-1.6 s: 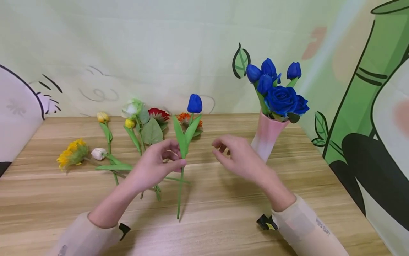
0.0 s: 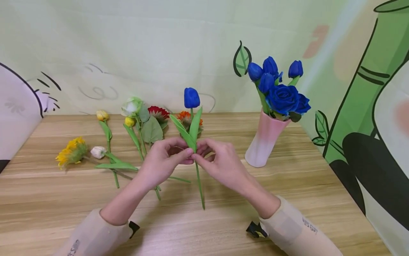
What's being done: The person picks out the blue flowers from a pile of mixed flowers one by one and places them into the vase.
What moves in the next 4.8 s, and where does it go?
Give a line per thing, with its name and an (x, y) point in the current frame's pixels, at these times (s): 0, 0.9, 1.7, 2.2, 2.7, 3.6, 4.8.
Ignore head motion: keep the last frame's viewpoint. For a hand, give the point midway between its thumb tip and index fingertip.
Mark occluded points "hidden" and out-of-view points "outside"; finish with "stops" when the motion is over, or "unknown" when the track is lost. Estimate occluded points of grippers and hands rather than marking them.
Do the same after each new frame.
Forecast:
blue tulip with green stem and leaves: (193, 139) (201, 134) (206, 135) (202, 140) (205, 139) (227, 122) (272, 89)
left hand: (192, 149) (189, 148) (166, 146) (160, 146) stops
right hand: (191, 152) (203, 142) (215, 137) (215, 138) (220, 133) (236, 118) (267, 101)

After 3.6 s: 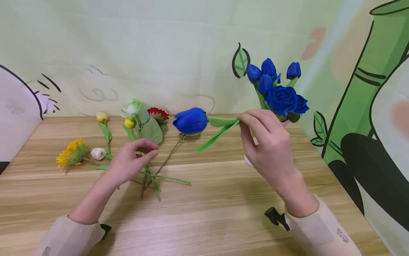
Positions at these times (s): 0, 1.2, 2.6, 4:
blue tulip with green stem and leaves: (227, 123) (271, 90) (277, 105) hidden
right hand: (235, 119) (266, 102) (272, 117) unknown

